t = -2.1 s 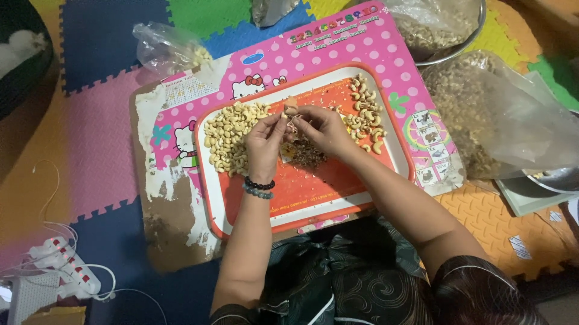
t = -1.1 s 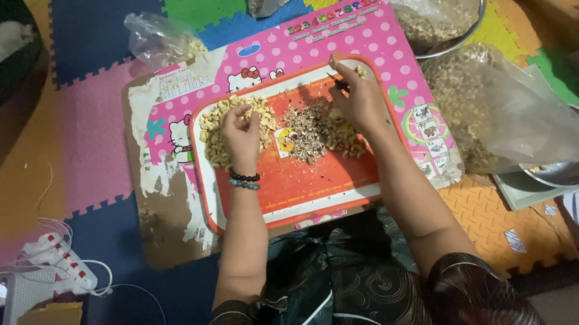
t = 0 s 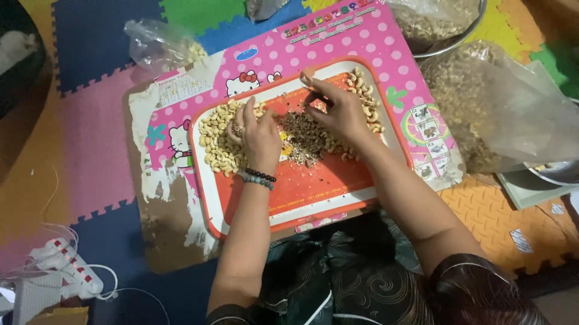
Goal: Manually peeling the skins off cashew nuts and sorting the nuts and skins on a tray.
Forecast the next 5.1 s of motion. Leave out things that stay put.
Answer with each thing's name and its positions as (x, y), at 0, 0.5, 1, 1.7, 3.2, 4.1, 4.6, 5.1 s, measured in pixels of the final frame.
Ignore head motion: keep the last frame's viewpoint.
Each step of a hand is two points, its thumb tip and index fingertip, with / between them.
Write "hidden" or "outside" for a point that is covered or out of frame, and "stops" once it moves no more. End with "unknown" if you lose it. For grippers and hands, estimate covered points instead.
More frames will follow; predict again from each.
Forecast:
small peeling knife: (317, 94) (298, 101) (301, 103) (296, 103) (287, 112) stops
cashew nut: hidden (288, 112) (287, 114) (277, 114) stops
left hand: (271, 118)/(273, 109) (287, 120)/(285, 112) (286, 120)/(284, 117) (274, 118)/(276, 107) (279, 117)/(274, 104) (275, 112)/(272, 99) (276, 113)/(273, 101) (276, 115)/(274, 104)
right hand: (306, 110)/(304, 78) (295, 119)/(291, 90) (290, 116)/(288, 91) (293, 112)/(288, 94) (287, 123)/(282, 112) (284, 116)/(279, 110) (288, 120)/(282, 113) (288, 115)/(284, 113)

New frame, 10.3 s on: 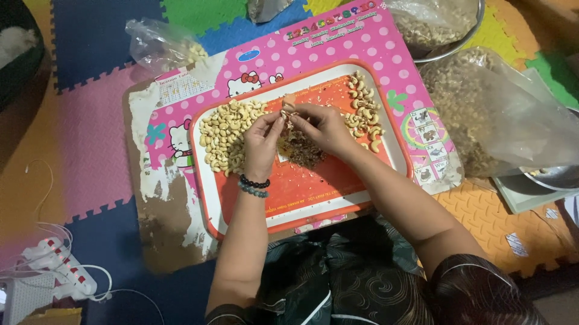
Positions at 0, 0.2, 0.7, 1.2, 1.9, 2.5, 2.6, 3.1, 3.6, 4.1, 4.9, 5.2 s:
left hand: (282, 119)/(283, 111) (283, 120)/(284, 114) (276, 118)/(280, 111) (274, 116)/(276, 104) (273, 114)/(273, 105) (273, 114)/(275, 108) (272, 114)/(275, 109) (273, 114)/(275, 109) (272, 112)/(277, 107) (279, 116)/(277, 102) (278, 116)/(279, 111) (277, 117)/(279, 112)

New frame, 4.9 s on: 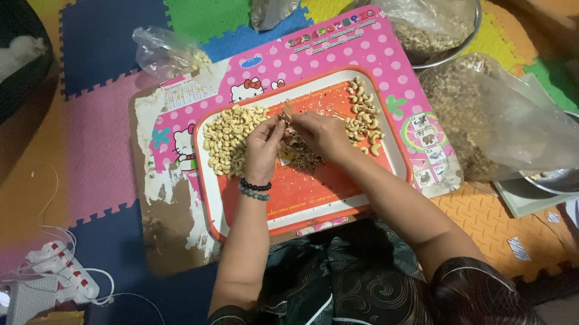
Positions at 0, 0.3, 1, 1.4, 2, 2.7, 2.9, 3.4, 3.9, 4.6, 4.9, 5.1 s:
small peeling knife: (293, 122) (294, 113) (293, 119) (293, 123) (298, 110) (298, 111) (326, 113) (391, 116) (321, 102) (320, 104) (300, 121) (301, 120)
cashew nut: hidden hidden hidden hidden hidden hidden hidden hidden (302, 117) (292, 126) (288, 123) (290, 122)
left hand: (281, 122)/(283, 117) (280, 122)/(283, 118) (285, 125)/(285, 119) (286, 126)/(284, 123) (283, 123)/(284, 118) (280, 119)/(286, 122) (259, 122)/(261, 120) (290, 132)/(287, 120) (299, 131)/(292, 114) (291, 129)/(290, 122) (283, 126)/(287, 124) (284, 126)/(289, 125)
right hand: (297, 123)/(288, 119) (292, 125)/(290, 111) (297, 127)/(288, 111) (299, 125)/(289, 118) (296, 121)/(292, 109) (306, 120)/(296, 110) (352, 89)/(346, 65) (352, 93)/(349, 73) (304, 118)/(305, 95) (321, 107)/(313, 94) (295, 133)/(292, 119) (297, 129)/(295, 120)

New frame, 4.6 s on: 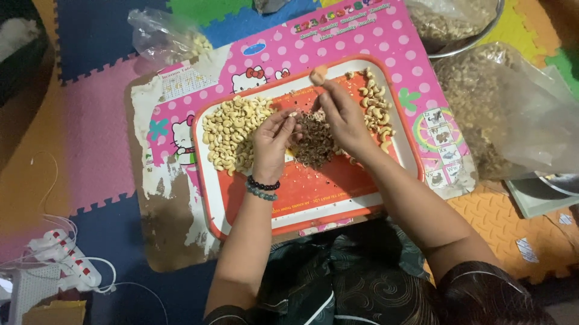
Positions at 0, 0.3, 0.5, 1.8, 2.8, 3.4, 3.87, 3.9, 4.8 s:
small peeling knife: (323, 91) (301, 109) (302, 109) (322, 86) (299, 107) stops
left hand: (291, 118)/(291, 110) (284, 114)/(288, 112) (285, 115)/(290, 113) (293, 114)/(289, 101) (282, 113)/(283, 102) (288, 113)/(282, 101) (288, 114)/(283, 101) (288, 114)/(283, 100) (291, 115)/(286, 110)
right hand: (324, 95)/(315, 80) (296, 122)/(293, 107) (298, 118)/(296, 108) (307, 104)/(311, 73) (297, 118)/(291, 109) (300, 116)/(292, 108) (299, 115)/(291, 103) stops

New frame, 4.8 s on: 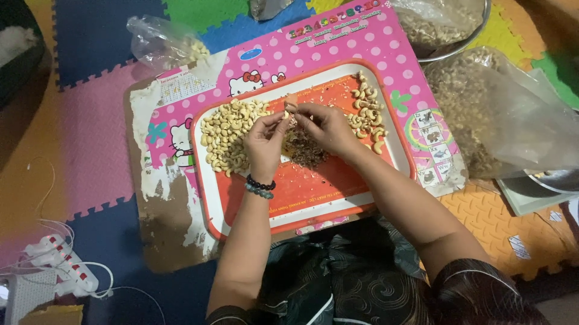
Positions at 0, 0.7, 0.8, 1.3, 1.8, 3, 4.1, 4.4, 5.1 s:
small peeling knife: (298, 111) (404, 107) (403, 106) (324, 89) (301, 110) (294, 114) stops
cashew nut: hidden hidden hidden (310, 106) (286, 115) stops
left hand: (287, 121)/(282, 116) (267, 121)/(257, 107) (272, 121)/(264, 108) (290, 119)/(291, 107) (279, 117)/(285, 112) (280, 119)/(278, 110) (284, 118)/(281, 109) stops
right hand: (298, 118)/(291, 111) (362, 77)/(371, 49) (360, 73)/(366, 51) (312, 110)/(312, 74) (298, 116)/(295, 103) (288, 122)/(285, 113) stops

